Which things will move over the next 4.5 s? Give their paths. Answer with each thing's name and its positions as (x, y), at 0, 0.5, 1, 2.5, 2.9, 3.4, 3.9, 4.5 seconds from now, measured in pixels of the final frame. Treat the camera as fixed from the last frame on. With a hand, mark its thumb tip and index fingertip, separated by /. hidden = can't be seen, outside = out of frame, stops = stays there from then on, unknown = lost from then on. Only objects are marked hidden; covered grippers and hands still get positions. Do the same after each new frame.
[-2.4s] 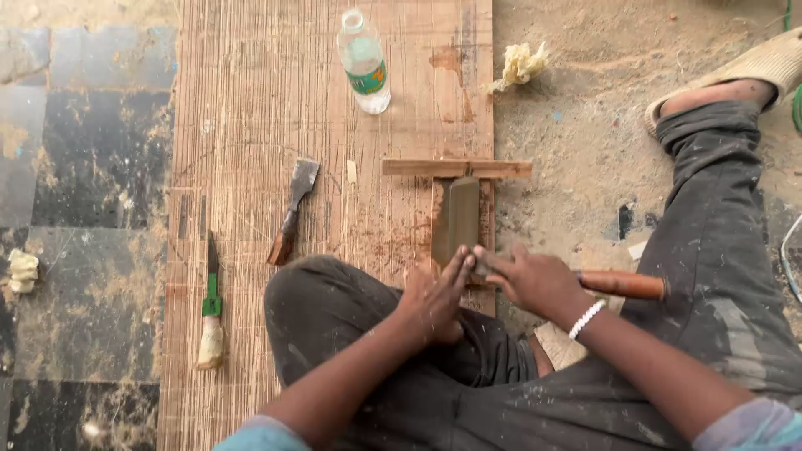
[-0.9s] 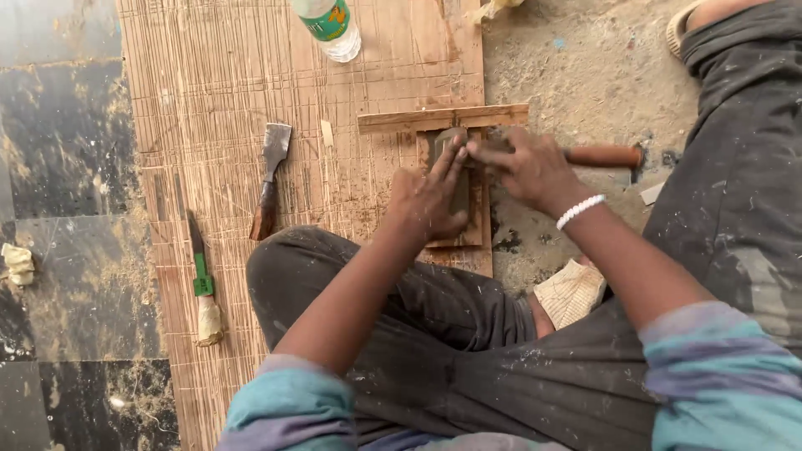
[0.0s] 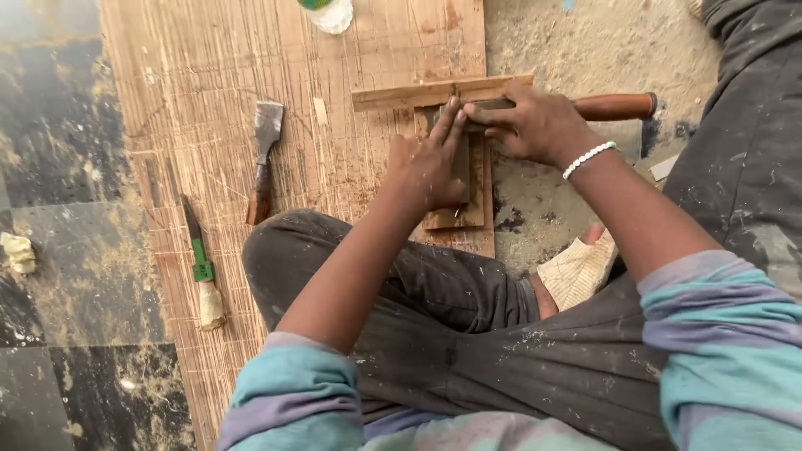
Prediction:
wide chisel with reddish-brown wooden handle: (566, 110) (567, 112) (567, 105) (552, 114) (560, 133) (570, 145) (555, 146) (568, 103)
left hand: (450, 190)/(460, 111) (456, 187)/(454, 118) (477, 189)/(460, 108) (467, 194)/(446, 116) (465, 214)/(448, 136) (481, 234)/(449, 155) (478, 231)/(446, 140) (480, 177)/(464, 109)
right hand: (491, 133)/(465, 114) (501, 132)/(462, 111) (493, 139)/(470, 119) (508, 132)/(451, 112) (516, 147)/(463, 134) (509, 160)/(474, 138) (505, 166)/(459, 137) (521, 118)/(471, 106)

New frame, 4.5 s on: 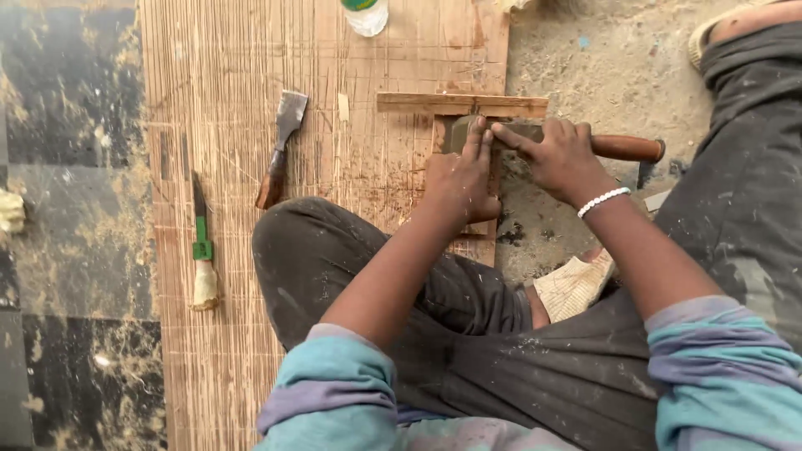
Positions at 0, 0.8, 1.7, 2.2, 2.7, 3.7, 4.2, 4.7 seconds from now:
wide chisel with reddish-brown wooden handle: (584, 143) (563, 211) (574, 212) (574, 231) (578, 225) (580, 214) (570, 219) (577, 227)
left hand: (490, 199)/(484, 131) (456, 277)/(465, 201) (444, 277)/(465, 195) (453, 295)/(473, 213) (457, 292)/(476, 212) (466, 278)/(482, 196) (456, 267)/(475, 186) (472, 281)/(499, 199)
right hand: (535, 147)/(491, 128) (514, 218)/(471, 202) (525, 222)/(479, 199) (522, 235)/(480, 217) (536, 218)/(478, 203) (535, 208)/(487, 191) (523, 220)/(475, 199) (528, 221)/(483, 197)

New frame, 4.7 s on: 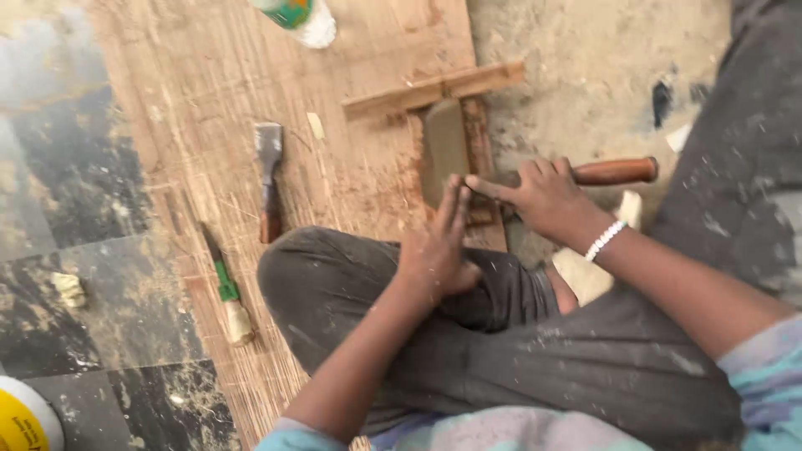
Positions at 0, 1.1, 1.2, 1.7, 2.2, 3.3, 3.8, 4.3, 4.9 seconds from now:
wide chisel with reddish-brown wooden handle: (566, 175) (586, 126) (590, 144) (590, 153) (584, 122) (586, 191) (583, 169) (579, 179) (578, 136)
left hand: (473, 258)/(463, 171) (500, 219)/(463, 149) (500, 234)/(468, 160) (499, 236)/(463, 153) (474, 212)/(451, 134) (501, 261)/(474, 178) (498, 260)/(470, 175) (496, 254)/(469, 177) (489, 219)/(463, 136)
right hand: (523, 182)/(467, 172) (492, 180)/(470, 139) (493, 188)/(474, 157) (489, 182)/(474, 149) (480, 163)/(476, 138) (496, 204)/(468, 167) (493, 199)/(471, 156) (492, 199)/(472, 163) (490, 159)/(465, 117)

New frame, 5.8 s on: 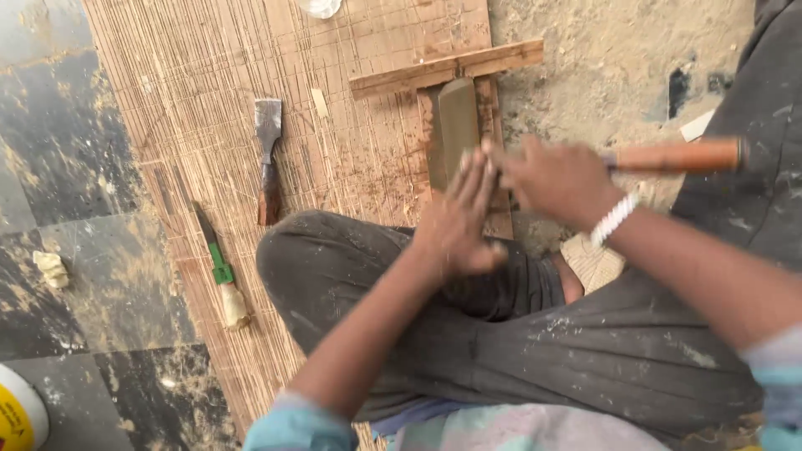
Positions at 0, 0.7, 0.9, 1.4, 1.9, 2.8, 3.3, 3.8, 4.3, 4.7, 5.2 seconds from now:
wide chisel with reddish-brown wooden handle: (606, 160) (610, 81) (611, 161) (599, 166) (606, 166) (557, 187) (533, 142) (538, 131) (533, 128) (534, 129) (522, 120)
left hand: (507, 245)/(486, 160) (506, 185)/(481, 102) (508, 233)/(490, 152) (506, 234)/(480, 149) (509, 248)/(485, 162) (468, 147)/(490, 154) (486, 98)/(491, 124) (475, 108)/(496, 107) (481, 113)/(489, 86) (475, 114)/(464, 108) (470, 106)/(443, 82)
right hand: (516, 184)/(487, 140) (503, 138)/(487, 100) (506, 187)/(492, 148) (505, 182)/(484, 141) (508, 179)/(487, 143) (540, 163)/(515, 195) (526, 119)/(516, 162) (543, 105)/(521, 148) (542, 100)/(517, 141) (540, 98)/(518, 139) (502, 145)/(507, 81)

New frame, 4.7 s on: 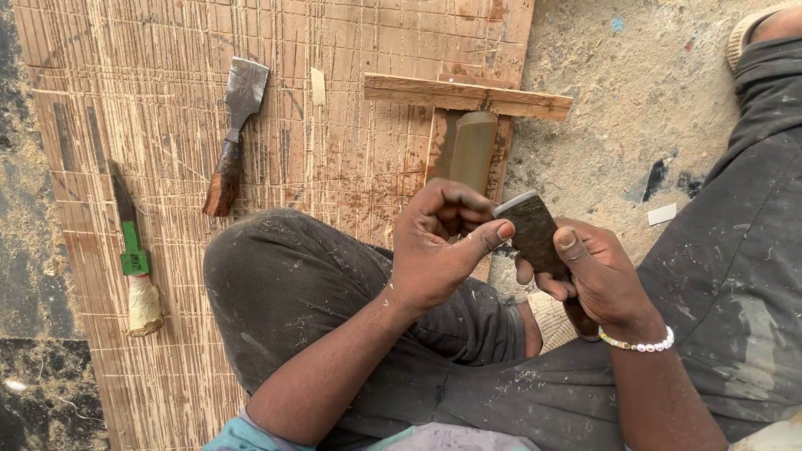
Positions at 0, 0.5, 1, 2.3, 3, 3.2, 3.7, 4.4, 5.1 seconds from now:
wide chisel with reddish-brown wooden handle: (554, 261) (549, 255) (531, 298) (597, 193) (567, 264) (576, 217) (575, 207) (581, 175) (551, 251)
left hand: (500, 228)/(482, 205) (498, 219)/(466, 167) (506, 240)/(496, 205) (484, 236)/(470, 146) (453, 318)/(458, 235) (461, 270)/(464, 182) (473, 266)/(469, 176) (478, 235)/(473, 147) (437, 316)/(456, 236)
right hand: (568, 228)/(521, 243) (516, 267)/(541, 198) (561, 266)/(498, 264) (495, 185)/(489, 145) (486, 250)/(473, 219) (483, 202)/(475, 166) (503, 188)/(482, 153) (504, 170)/(483, 141) (497, 244)/(461, 229)

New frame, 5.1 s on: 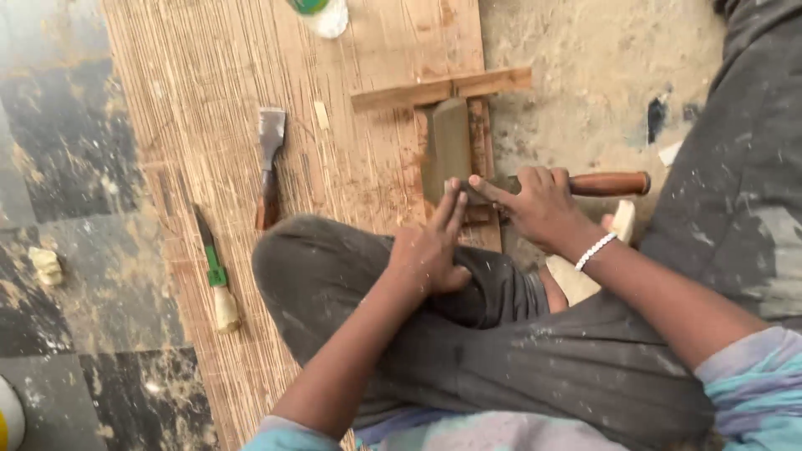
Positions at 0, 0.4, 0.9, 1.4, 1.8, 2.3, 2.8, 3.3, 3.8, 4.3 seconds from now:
wide chisel with reddish-brown wooden handle: (561, 185) (561, 144) (577, 144) (581, 151) (586, 132) (595, 132) (596, 108) (576, 134) (572, 107) (567, 104)
left hand: (459, 268)/(457, 185) (459, 237)/(450, 156) (471, 216)/(464, 147) (487, 234)/(467, 152) (480, 208)/(469, 127) (493, 210)/(485, 122) (497, 185)/(480, 105) (476, 214)/(464, 126) (480, 189)/(461, 104) (477, 199)/(453, 112)
right hand: (514, 197)/(470, 185) (513, 156)/(463, 142) (525, 161)/(480, 144) (525, 170)/(478, 151) (530, 139)/(482, 119) (524, 145)/(492, 116) (538, 111)/(490, 93) (519, 149)/(479, 119) (502, 123)/(464, 96) (500, 121)/(458, 105)

